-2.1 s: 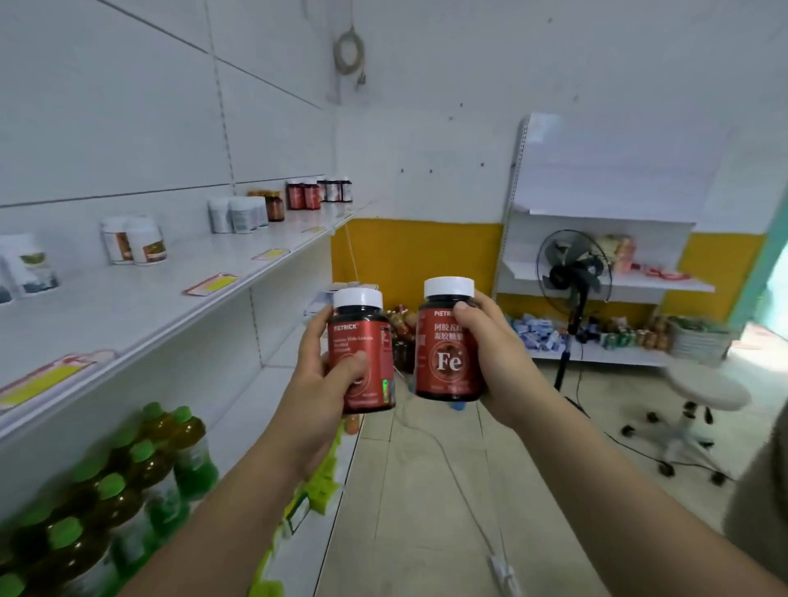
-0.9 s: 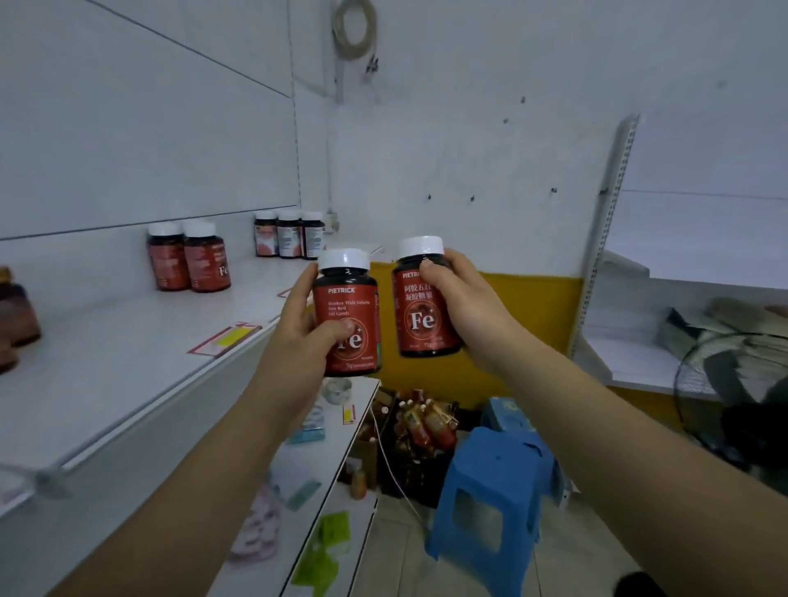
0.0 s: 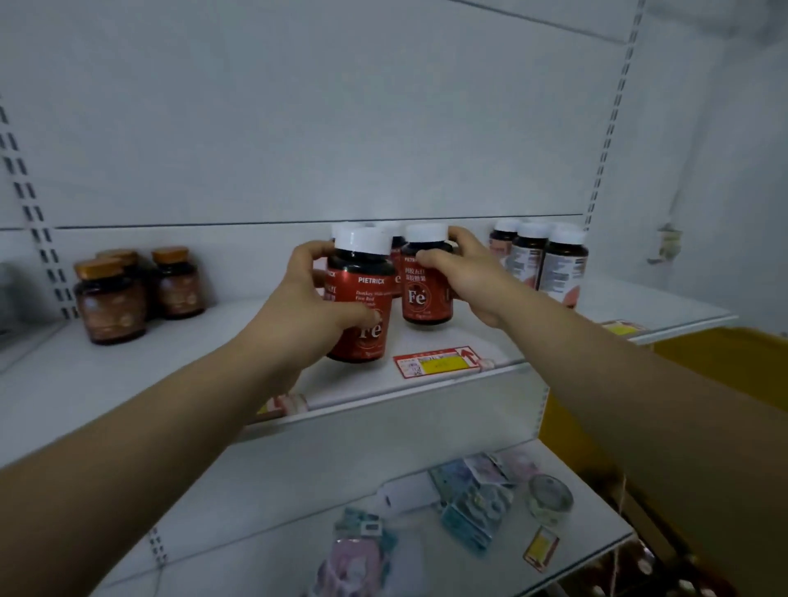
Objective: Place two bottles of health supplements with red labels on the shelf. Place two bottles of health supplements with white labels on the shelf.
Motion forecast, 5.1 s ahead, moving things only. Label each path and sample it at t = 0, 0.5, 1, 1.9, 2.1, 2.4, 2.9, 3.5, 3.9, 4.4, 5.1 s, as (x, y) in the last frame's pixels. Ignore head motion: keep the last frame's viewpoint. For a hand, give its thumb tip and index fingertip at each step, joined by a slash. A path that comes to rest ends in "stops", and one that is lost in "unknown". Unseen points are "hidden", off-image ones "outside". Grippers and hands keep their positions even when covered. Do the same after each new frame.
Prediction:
red Fe supplement bottle: (361, 293) (388, 298) (384, 290) (388, 303) hidden hidden hidden hidden hidden hidden hidden
red Fe supplement bottle: (426, 275) (411, 272) (410, 269) hidden hidden hidden hidden hidden hidden hidden hidden
left hand: (377, 309)/(341, 240) (400, 315)/(362, 255) (394, 309)/(360, 257) (211, 336)/(167, 275) outside unknown
right hand: (415, 253)/(427, 233) (404, 260)/(408, 238) (403, 263)/(405, 236) (231, 238)/(228, 189) outside unknown

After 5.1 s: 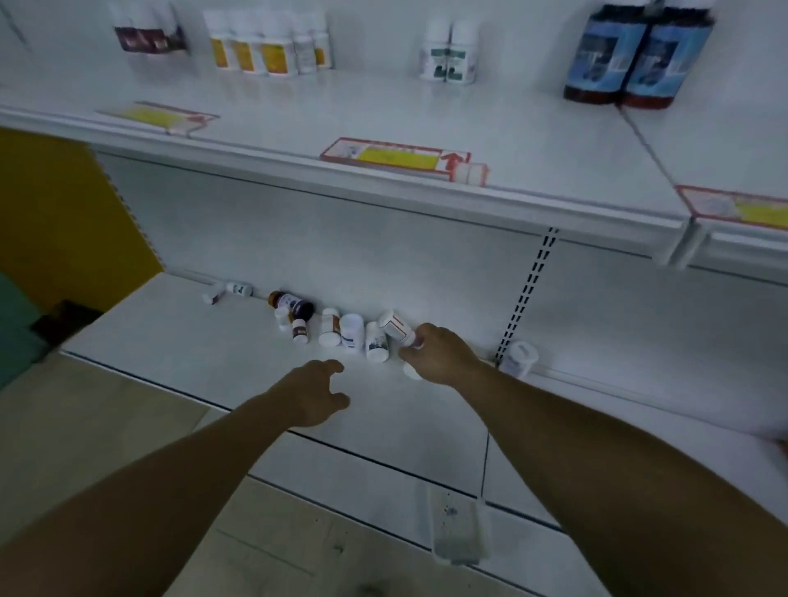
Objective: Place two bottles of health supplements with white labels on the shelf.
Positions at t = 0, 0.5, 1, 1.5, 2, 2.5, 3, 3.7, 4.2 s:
white bottle with blue-striped label: (352, 332) (352, 332) (297, 342) (20, 379) hidden hidden hidden hidden hidden
white bottle with dark green patterned label: (377, 341) (377, 341) (360, 356) (213, 404) hidden hidden hidden hidden hidden
left hand: (351, 396)/(342, 363) (342, 342)/(366, 307) (293, 338)/(299, 336) outside/(95, 305) unknown
right hand: (399, 347)/(414, 342) (366, 369)/(372, 335) (355, 366)/(357, 356) (96, 446)/(174, 339) unknown

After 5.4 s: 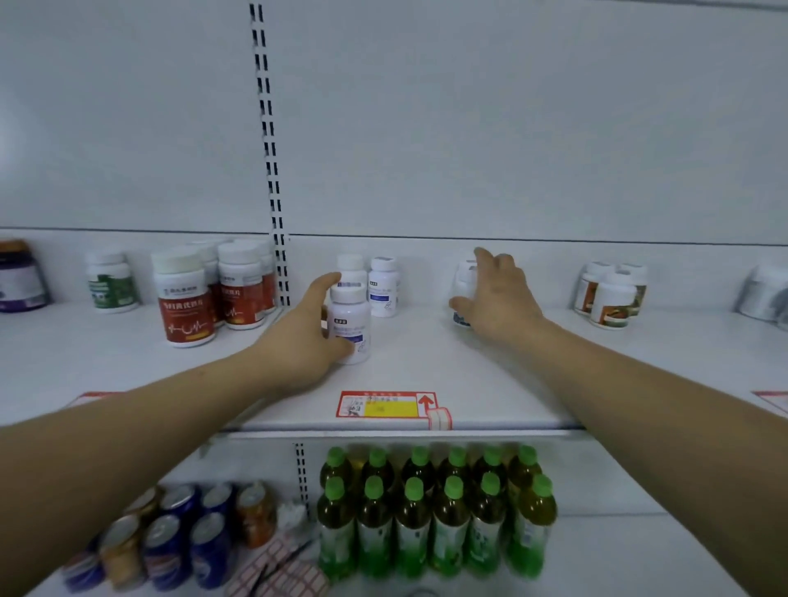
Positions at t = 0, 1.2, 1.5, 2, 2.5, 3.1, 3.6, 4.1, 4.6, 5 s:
left hand: (353, 342)/(344, 269) (122, 411)/(118, 341) outside outside outside outside outside outside outside outside
right hand: (454, 297)/(474, 254) (147, 314)/(181, 274) outside outside outside outside outside outside outside outside

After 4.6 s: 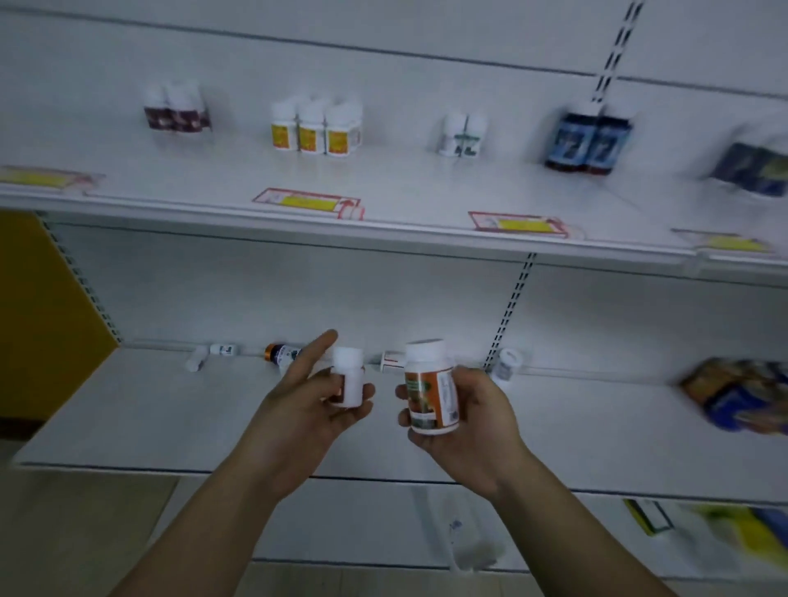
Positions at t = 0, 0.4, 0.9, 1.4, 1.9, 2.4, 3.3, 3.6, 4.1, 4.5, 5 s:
small white bottle with maroon label: (347, 377) (546, 356) (746, 189) (307, 116) (135, 117) (146, 111) stops
white bottle with orange and green label: (431, 386) (668, 332) outside (386, 113) (206, 120) (199, 116) (624, 106) outside outside outside outside
left hand: (342, 376)/(343, 331) (530, 371)/(569, 280) (722, 221)/outside (315, 137)/(319, 80) (145, 130)/(142, 91) (146, 121)/(139, 84) (609, 163)/(627, 121) outside outside outside outside
right hand: (442, 372)/(403, 374) (758, 317)/(634, 291) outside (364, 82)/(377, 74) (177, 107)/(195, 64) (183, 123)/(192, 65) (603, 106)/(640, 35) outside outside outside outside

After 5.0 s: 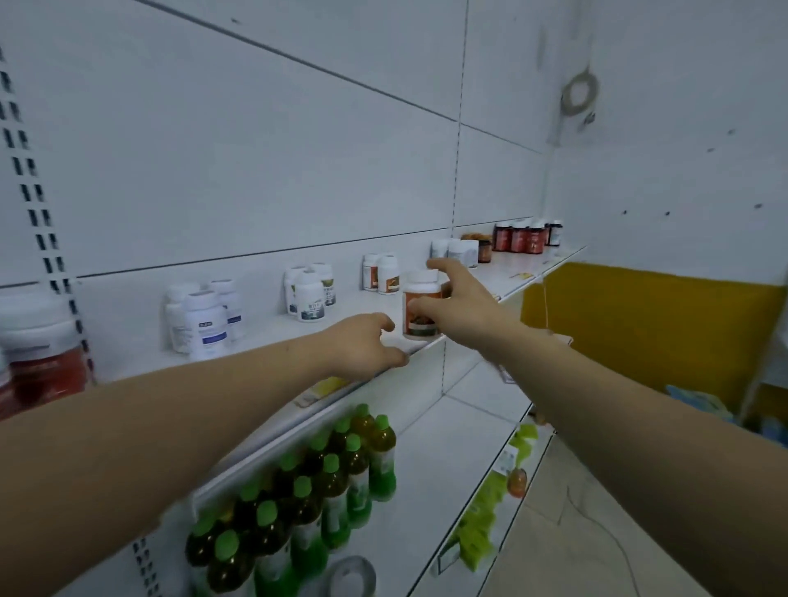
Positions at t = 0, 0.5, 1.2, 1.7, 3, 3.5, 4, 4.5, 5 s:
white bottle with orange and green label: (422, 304) (426, 278) (426, 265) (438, 268) hidden hidden hidden hidden hidden
left hand: (414, 352)/(396, 321) (420, 304)/(395, 295) (410, 305)/(387, 295) (408, 294)/(375, 284) unknown
right hand: (412, 298)/(423, 259) (418, 281)/(419, 256) (408, 269)/(401, 249) (387, 251)/(373, 225) unknown

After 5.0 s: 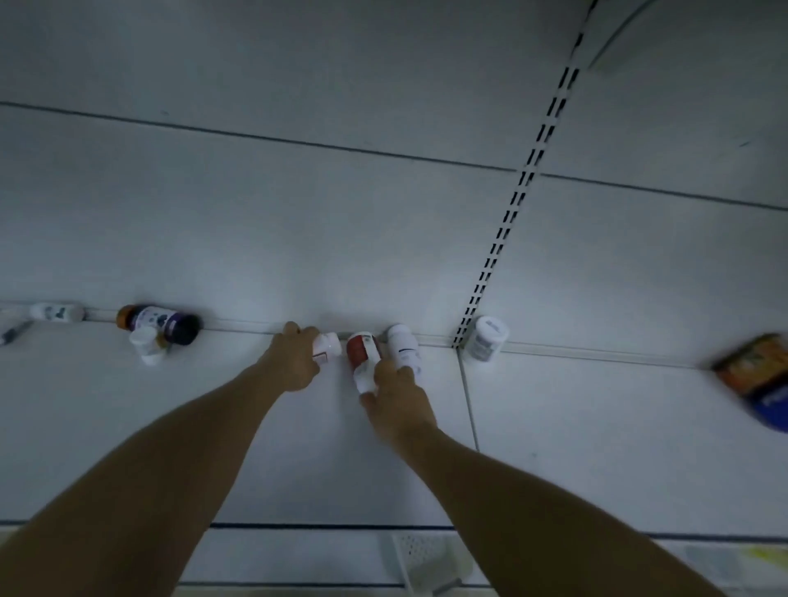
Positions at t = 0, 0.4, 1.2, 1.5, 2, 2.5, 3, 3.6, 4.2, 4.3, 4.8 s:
white bottle with orange and green label: (323, 348) (245, 370) hidden hidden hidden hidden hidden outside outside outside outside
large white bottle with red label: (364, 362) (368, 375) outside hidden hidden hidden hidden outside outside outside outside
left hand: (320, 363)/(314, 331) (229, 365)/(279, 360) unknown
right hand: (369, 389)/(378, 369) (412, 321)/(414, 320) unknown

